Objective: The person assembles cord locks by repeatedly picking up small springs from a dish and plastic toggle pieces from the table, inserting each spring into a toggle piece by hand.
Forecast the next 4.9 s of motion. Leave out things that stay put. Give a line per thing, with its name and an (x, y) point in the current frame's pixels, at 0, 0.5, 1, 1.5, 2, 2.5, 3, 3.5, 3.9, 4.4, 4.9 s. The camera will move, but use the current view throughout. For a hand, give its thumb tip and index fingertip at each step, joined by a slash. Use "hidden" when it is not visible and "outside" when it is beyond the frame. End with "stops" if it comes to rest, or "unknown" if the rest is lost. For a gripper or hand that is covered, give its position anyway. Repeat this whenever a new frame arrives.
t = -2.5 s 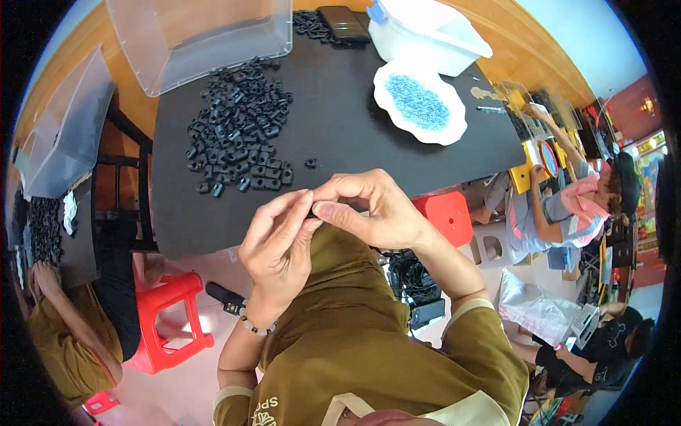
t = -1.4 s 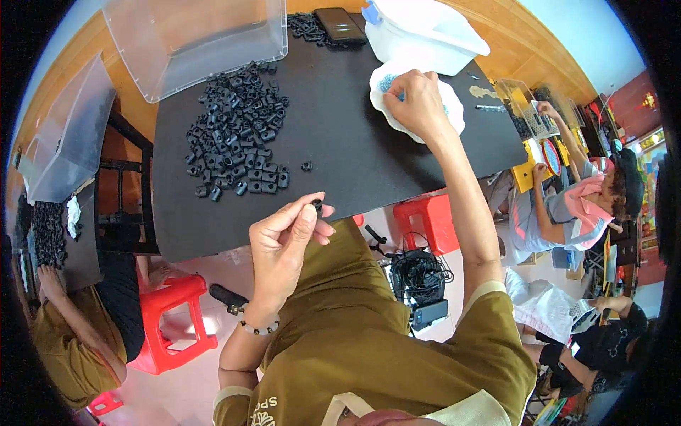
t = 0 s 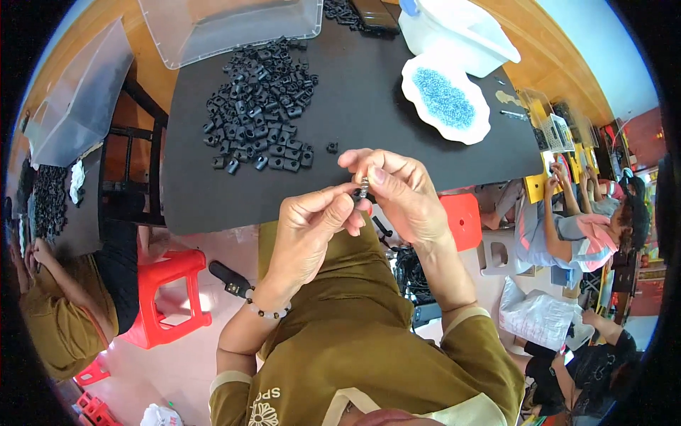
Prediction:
black cord lock housing: (359, 196) (353, 196) (348, 193) (344, 190) (340, 187) (341, 191) (342, 195) (343, 199) (347, 206) (345, 219) (349, 221)
small metal spring: (364, 186) (360, 185) (357, 184) (355, 177) (356, 172) (336, 162) (348, 182) (365, 195) (350, 202) (346, 217) hidden
left hand: (346, 200)/(360, 182) (341, 194)/(357, 182) (354, 186)/(359, 185) (352, 180)/(355, 183) (354, 177)/(351, 174) (330, 169)/(341, 175) (339, 187)/(351, 197) (340, 198)/(364, 190) (339, 204)/(365, 199) (330, 205)/(360, 215) (339, 206)/(363, 211)
right hand: (377, 170)/(361, 180) (369, 168)/(354, 174) (365, 172)/(353, 172) (362, 179)/(359, 175) (363, 177)/(357, 171) (442, 84)/(436, 88) (412, 102)/(411, 104) (370, 190)/(367, 184) (357, 196)/(359, 190) (355, 228)/(354, 208) (361, 225)/(358, 211)

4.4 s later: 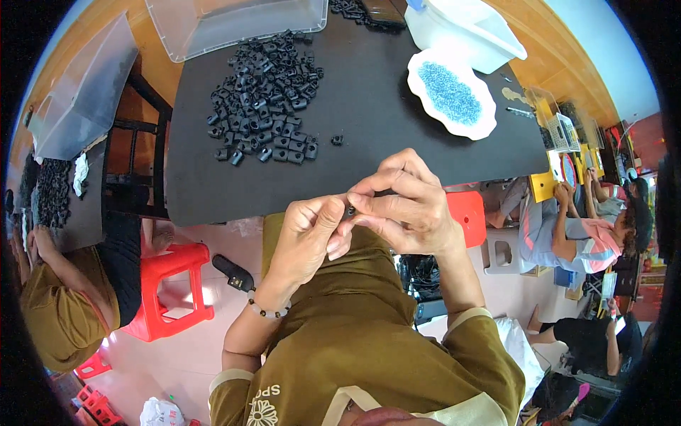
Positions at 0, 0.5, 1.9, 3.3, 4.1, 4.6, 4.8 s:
black cord lock housing: (349, 212) (354, 215) (330, 213) (351, 219) (348, 230) (358, 233) (356, 227)
small metal spring: (350, 210) hidden (331, 212) hidden hidden hidden hidden
black cord lock plunger: hidden hidden hidden (359, 217) (354, 229) (363, 232) (360, 225)
left hand: (335, 198)/(365, 208) (343, 198)/(368, 205) (331, 222)/(336, 206) (346, 225)/(350, 204) (332, 241)/(345, 219) (339, 240)/(356, 221) (340, 232)/(354, 215)
right hand: (359, 222)/(359, 201) (365, 219)/(362, 204) (328, 67)/(329, 63) (361, 223)/(367, 215) (351, 236)/(361, 227) (362, 241)/(372, 229) (360, 234)/(371, 224)

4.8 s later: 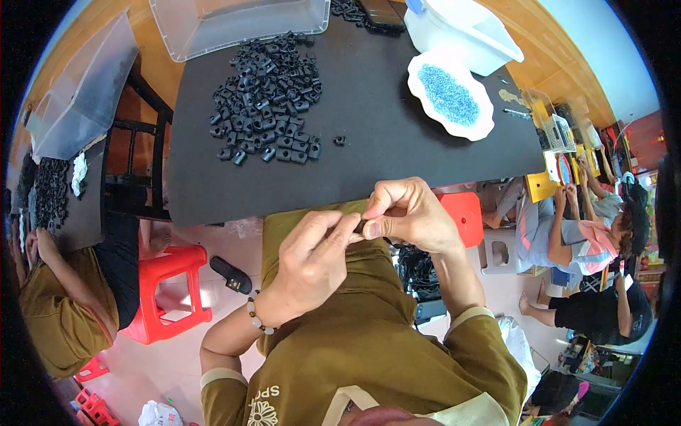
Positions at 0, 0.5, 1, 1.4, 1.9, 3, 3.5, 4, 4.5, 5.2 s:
black cord lock housing: (359, 227) (369, 237) (366, 239) (356, 220) (358, 214) hidden hidden hidden hidden hidden
black cord lock plunger: (363, 225) (375, 237) (369, 225) (364, 216) (365, 210) hidden hidden hidden hidden hidden
black cord lock housing: (314, 150) (314, 150) (314, 150) (314, 150) (314, 150) (314, 150) (314, 150) (314, 150) (314, 150) (316, 180)
black cord lock plunger: hidden hidden hidden hidden hidden hidden hidden hidden (334, 122) (325, 134)
left hand: (342, 232)/(357, 215) (355, 241)/(375, 220) (351, 246)/(368, 224) (351, 234)/(355, 208) (360, 226)/(362, 199) (340, 196)/(346, 181) (341, 200)/(347, 184) (341, 200)/(347, 184) (325, 207)/(329, 190) (315, 193)/(318, 178)
right hand: (363, 233)/(373, 224) (381, 245)/(348, 224) (383, 240)/(348, 237) (394, 204)/(364, 210) (369, 206)/(370, 202) (354, 80)/(349, 71) (331, 91)/(329, 82) (342, 108)/(348, 98) (340, 135)/(333, 115) (325, 155)/(329, 139)

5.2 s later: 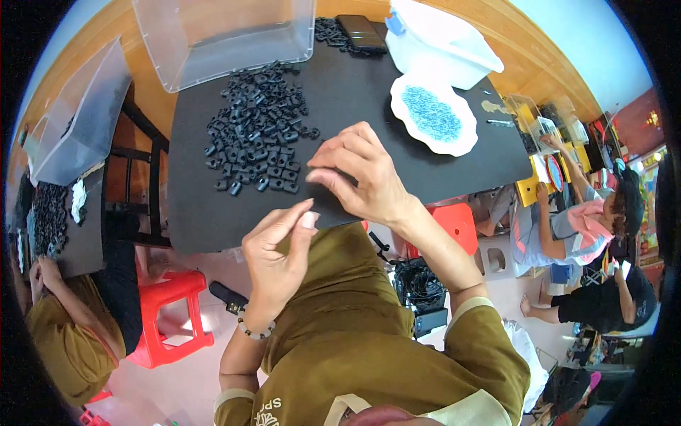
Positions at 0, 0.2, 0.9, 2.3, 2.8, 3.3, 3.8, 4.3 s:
black cord lock plunger: (329, 167) (329, 167) (329, 167) (329, 167) (329, 167) (329, 167) (331, 178) (351, 230)
black cord lock housing: (308, 207) (309, 214) (317, 216) (361, 208) (348, 221) (328, 225) (319, 223) (342, 232)
small metal spring: hidden hidden hidden (378, 190) (350, 219) (331, 225) (322, 222) hidden
left hand: (308, 218)/(311, 203) (303, 218)/(319, 211) (315, 219)/(320, 203) (362, 215)/(367, 196) (348, 226)/(355, 207) (332, 232)/(340, 212) (322, 227)/(323, 204) (337, 235)/(344, 217)
right hand: (316, 181)/(318, 166) (323, 216)/(320, 200) (456, 113)/(454, 109) (391, 185)/(386, 178) (360, 219)/(358, 209) (343, 173)/(345, 167) (337, 182)/(340, 175) (356, 231)/(355, 222)

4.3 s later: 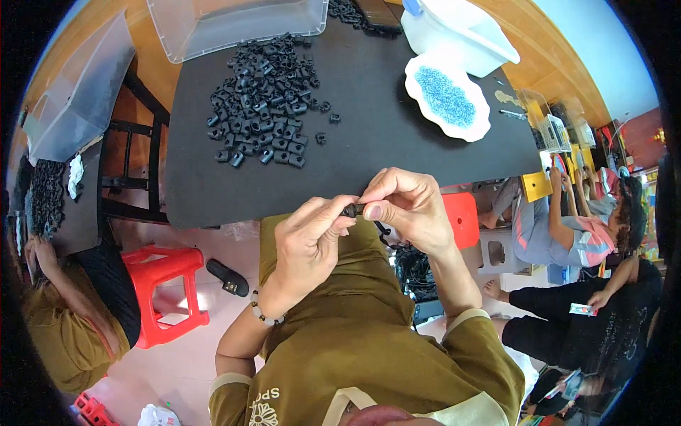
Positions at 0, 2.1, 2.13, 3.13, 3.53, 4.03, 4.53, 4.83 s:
black cord lock housing: (297, 161) (297, 161) (297, 161) (297, 161) (296, 160) (313, 183) (331, 208) (331, 212)
left hand: (344, 214)/(353, 195) (338, 201)/(340, 178) (332, 199)/(335, 177) (327, 213)/(336, 196) (318, 217)/(326, 200) (315, 207)/(315, 187) (323, 210)/(331, 197) (323, 213)/(333, 202)
right hand: (365, 211)/(364, 201) (396, 133)/(398, 140) (406, 112)/(408, 119) (320, 154)/(320, 138) (306, 169)/(309, 153) (337, 212)/(330, 196) (411, 115)/(417, 104) (439, 104)/(445, 95)

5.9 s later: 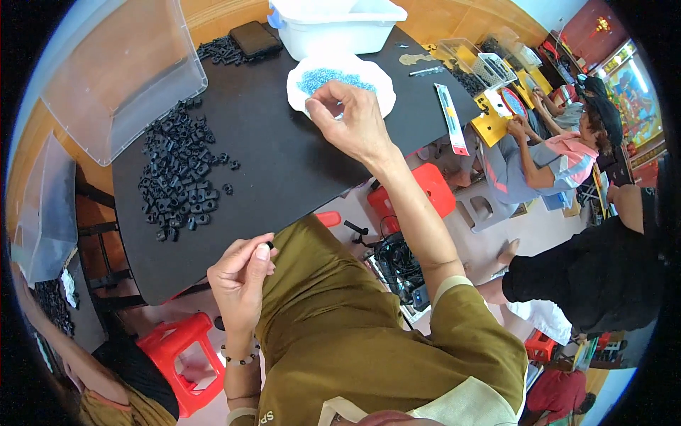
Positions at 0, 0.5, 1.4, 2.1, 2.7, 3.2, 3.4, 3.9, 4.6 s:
black cord lock housing: (269, 245) (276, 242) (281, 237) hidden hidden (337, 159) (344, 152) hidden hidden
tangled metal springs: hidden hidden (319, 114) (306, 124) (313, 137) (328, 135) (329, 128) (322, 128) (335, 129)
left hand: (264, 247)/(269, 235) (271, 243)/(277, 233) (275, 241)/(279, 229) (285, 187)/(281, 169) (314, 146)/(312, 133) (324, 142)/(337, 155) (321, 134)/(344, 151) (325, 143)/(323, 136) (331, 138)/(328, 134)
right hand: (315, 104)/(317, 106) (324, 108)/(324, 109) (330, 104)/(326, 112) (315, 111)/(311, 116) (321, 126)/(316, 126) (335, 125)/(328, 133) (334, 118)/(330, 129) (330, 120)/(336, 132) (344, 120)/(343, 130)

